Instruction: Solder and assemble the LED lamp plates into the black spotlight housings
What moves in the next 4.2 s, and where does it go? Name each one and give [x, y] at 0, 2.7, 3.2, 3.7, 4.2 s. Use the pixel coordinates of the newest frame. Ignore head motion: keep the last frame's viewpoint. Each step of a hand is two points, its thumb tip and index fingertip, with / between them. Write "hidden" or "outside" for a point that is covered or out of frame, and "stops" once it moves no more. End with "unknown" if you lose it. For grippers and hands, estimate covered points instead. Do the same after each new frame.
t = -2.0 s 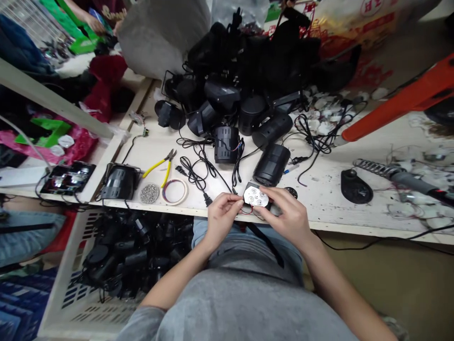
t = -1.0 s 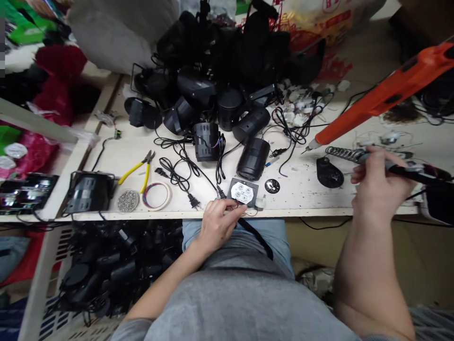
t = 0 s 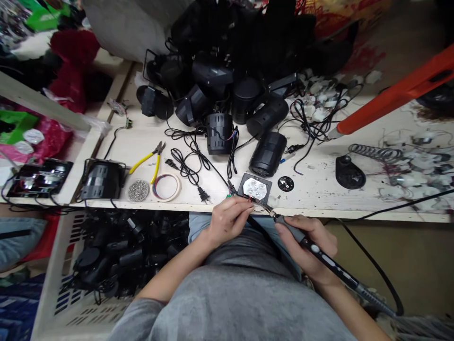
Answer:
black and grey soldering iron: [312, 248] hidden [310, 252] [311, 256] [340, 273]

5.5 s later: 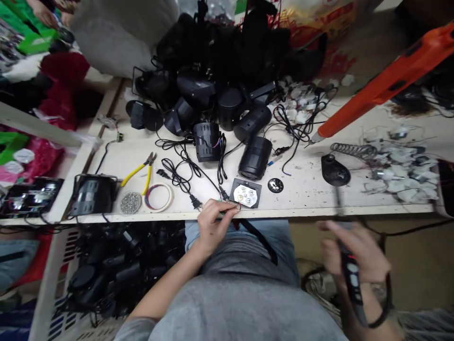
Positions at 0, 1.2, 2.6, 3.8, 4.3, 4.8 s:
black and grey soldering iron: hidden [265, 230] [389, 236] [339, 271] [302, 260] [298, 258]

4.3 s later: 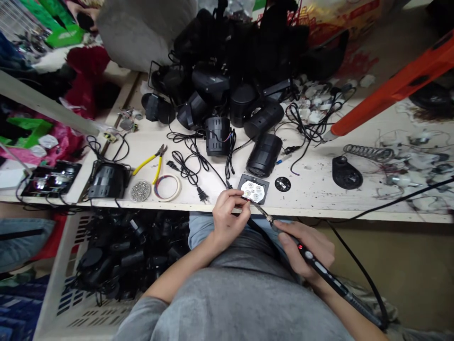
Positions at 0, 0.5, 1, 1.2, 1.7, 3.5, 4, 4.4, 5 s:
black and grey soldering iron: [306, 254] [302, 251] [317, 264] [316, 263] [304, 252] hidden [430, 164] [443, 175] [443, 175]
left hand: [245, 200]/[247, 204] [246, 201]/[247, 204] [246, 201]/[247, 204] [246, 202]/[247, 206] [244, 200]/[246, 206] [247, 202]/[248, 207] [219, 195]/[217, 196] [211, 193]/[211, 194] [243, 198]/[244, 194]
right hand: [283, 232]/[275, 225] [280, 229]/[271, 223] [293, 239]/[284, 233] [292, 238]/[282, 233] [282, 231]/[272, 225] unknown

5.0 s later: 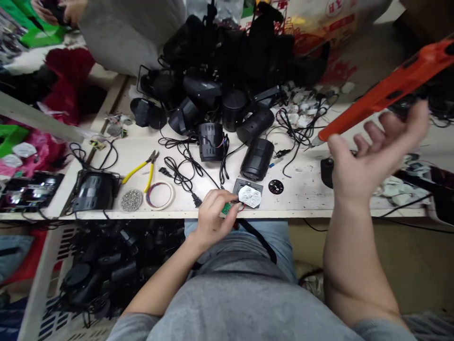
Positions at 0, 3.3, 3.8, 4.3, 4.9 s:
orange electric screwdriver: [390, 90] hidden outside outside [439, 227]
small black patterned disc: [276, 187] [276, 187] [278, 188] [276, 191] [257, 191]
left hand: [238, 204]/[239, 201] [309, 211]/[307, 220] [274, 180]/[280, 180] [272, 183]/[281, 180] [261, 189]/[249, 185]

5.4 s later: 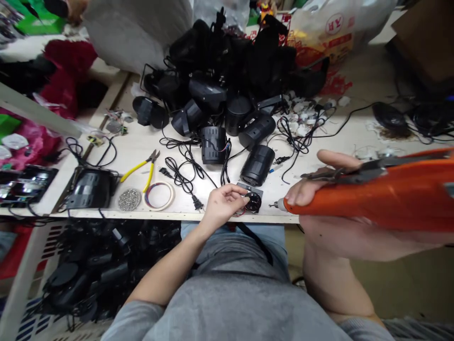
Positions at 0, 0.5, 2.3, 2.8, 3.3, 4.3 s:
white round LED plate module with wired green circuit board: [250, 205] [252, 203] [247, 200] [247, 199] [243, 194] [322, 156]
orange electric screwdriver: [387, 219] [345, 200] [328, 195] [342, 159] [351, 136] [395, 104]
small black patterned disc: [253, 201] [250, 201] [251, 200] [252, 199] [243, 191] [348, 165]
left hand: [253, 199]/[246, 194] [250, 198]/[246, 194] [256, 212]/[252, 191] [257, 213]/[251, 190] [255, 210]/[241, 187] [203, 163]/[210, 161]

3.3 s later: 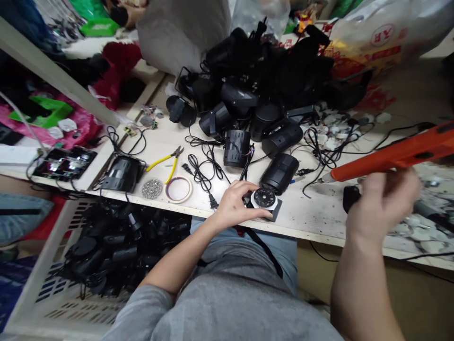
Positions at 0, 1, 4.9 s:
white round LED plate module with wired green circuit board: [261, 200] [366, 174] hidden
orange electric screwdriver: [397, 156] [366, 158] [366, 158]
small black patterned disc: [265, 197] [396, 182] hidden
left hand: [273, 218]/[261, 193] [226, 163]/[233, 163] [111, 153]/[112, 117]
right hand: [345, 171]/[322, 169] [367, 190]/[386, 171] unknown

